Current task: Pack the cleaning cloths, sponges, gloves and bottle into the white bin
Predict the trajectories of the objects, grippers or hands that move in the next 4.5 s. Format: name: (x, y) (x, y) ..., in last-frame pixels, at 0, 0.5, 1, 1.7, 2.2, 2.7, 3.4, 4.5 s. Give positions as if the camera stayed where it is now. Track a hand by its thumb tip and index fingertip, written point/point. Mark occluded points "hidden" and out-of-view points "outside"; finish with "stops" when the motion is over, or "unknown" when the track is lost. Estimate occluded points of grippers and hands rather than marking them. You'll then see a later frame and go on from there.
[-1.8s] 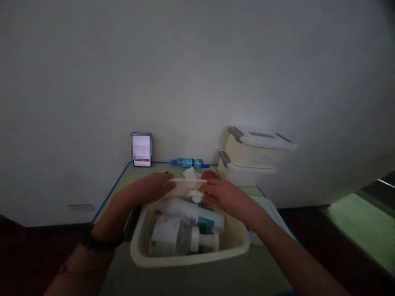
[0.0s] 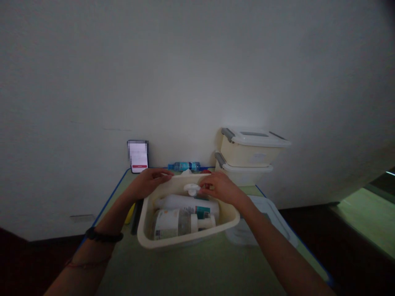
cream plastic bin with bottles: (186, 214) (192, 223) stops
white lid with grey handle: (262, 220) (262, 220) (262, 220) (258, 224) (279, 217) (223, 187) (200, 150) (193, 158)
left hand: (172, 176)/(173, 179) (169, 171)/(167, 172) (171, 174)/(171, 172) (171, 174)/(170, 174) (172, 174)/(170, 174) (190, 174)/(189, 160) (156, 155)/(141, 136) (150, 154)/(145, 167)
right hand: (199, 193)/(200, 190) (197, 190)/(198, 187) (204, 178)/(203, 178) (252, 219)/(241, 212) (282, 214)/(272, 208) (217, 184)/(210, 177) (239, 143)/(230, 135) (227, 143)/(222, 145)

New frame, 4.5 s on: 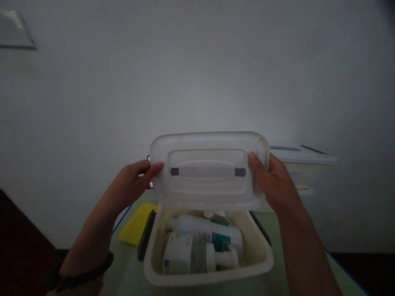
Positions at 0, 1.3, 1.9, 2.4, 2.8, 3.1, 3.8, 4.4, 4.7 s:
white lid with grey handle: (209, 171) (196, 199) (196, 207) hidden hidden hidden hidden (217, 196) (205, 201)
left hand: (164, 167)/(159, 181) (180, 192)/(189, 180) (169, 194)/(177, 178) (171, 187)/(177, 182) (175, 185)/(180, 181) (172, 194)/(185, 181) (167, 197)/(173, 188) (173, 192)/(176, 169) (172, 176)/(170, 166)
right hand: (249, 156)/(243, 158) (225, 200)/(222, 215) (231, 186)/(219, 170) (219, 201)/(233, 144) (221, 196)/(241, 139) (219, 197)/(234, 143) (222, 192)/(237, 142) (255, 170)/(260, 142) (242, 175)/(242, 152)

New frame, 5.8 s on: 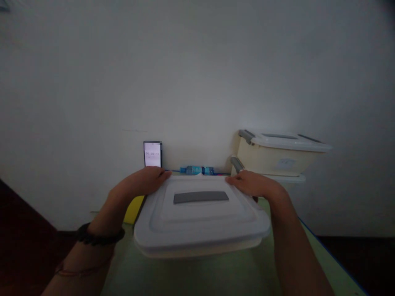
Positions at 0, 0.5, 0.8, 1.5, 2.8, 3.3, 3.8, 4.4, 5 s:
white lid with grey handle: (201, 206) (202, 197) (202, 194) (202, 187) (205, 167) (202, 195) (202, 196) (199, 195) (197, 196)
left hand: (173, 174)/(166, 184) (172, 165)/(167, 177) (170, 166)/(168, 175) (161, 179)/(172, 170) (162, 178)/(172, 174) (169, 174)/(174, 170) (181, 173)/(181, 169) (191, 183)/(187, 169) (201, 207)/(192, 178)
right hand: (226, 179)/(234, 193) (226, 170)/(231, 182) (227, 167)/(224, 164) (234, 175)/(226, 159) (234, 176)/(227, 173) (233, 177)/(225, 175) (216, 175)/(213, 174) (207, 181)/(209, 169) (209, 177)/(210, 168)

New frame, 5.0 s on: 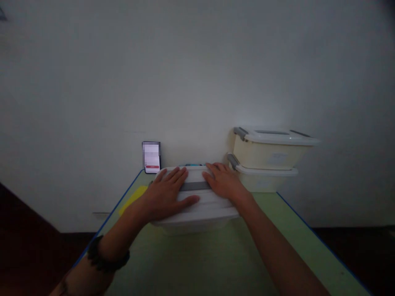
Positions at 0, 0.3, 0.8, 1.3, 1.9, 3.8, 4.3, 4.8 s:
left hand: (196, 200)/(189, 174) (182, 177)/(183, 169) (166, 210)/(176, 166) (164, 189)/(166, 161) (164, 177)/(166, 176) (188, 181)/(185, 164) (194, 188)/(196, 184) (198, 187)/(189, 186)
right hand: (204, 174)/(206, 165) (205, 173)/(207, 167) (206, 174)/(207, 167) (206, 175)/(206, 167) (203, 185)/(203, 167) (220, 176)/(216, 172) (233, 182)/(227, 183) (235, 188)/(228, 188)

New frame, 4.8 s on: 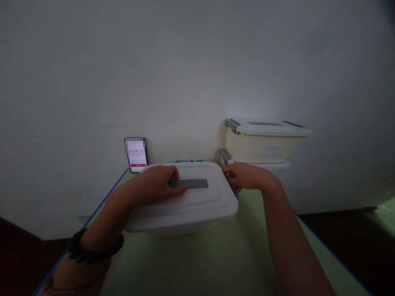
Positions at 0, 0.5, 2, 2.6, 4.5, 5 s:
left hand: (185, 187)/(176, 186) (192, 190)/(174, 186) (191, 206)/(194, 174) unknown
right hand: (226, 184)/(220, 185) (226, 183)/(218, 184) (224, 176)/(217, 178) (224, 177)/(216, 176) (210, 178)/(211, 178) (209, 178)/(210, 178)

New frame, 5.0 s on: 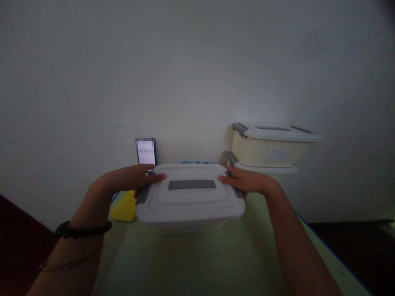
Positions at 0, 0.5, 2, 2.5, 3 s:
cream plastic bin with bottles: (191, 225) (191, 226) (281, 233) (282, 237) (282, 237)
white lid with grey handle: (192, 189) (191, 190) (278, 197) (279, 200) (279, 200)
cream lidded storage box with label: (274, 145) (274, 145) (274, 145) (267, 143) (278, 127)
cream lidded storage box with label: (265, 172) (265, 172) (265, 172) (258, 168) (265, 160)
left hand: (165, 177)/(161, 177) (167, 177)/(161, 177) (250, 177)/(242, 175) unknown
right hand: (217, 179)/(217, 179) (217, 178)/(218, 179) (306, 176)/(300, 186) (318, 146)/(296, 152) (308, 138)/(289, 141)

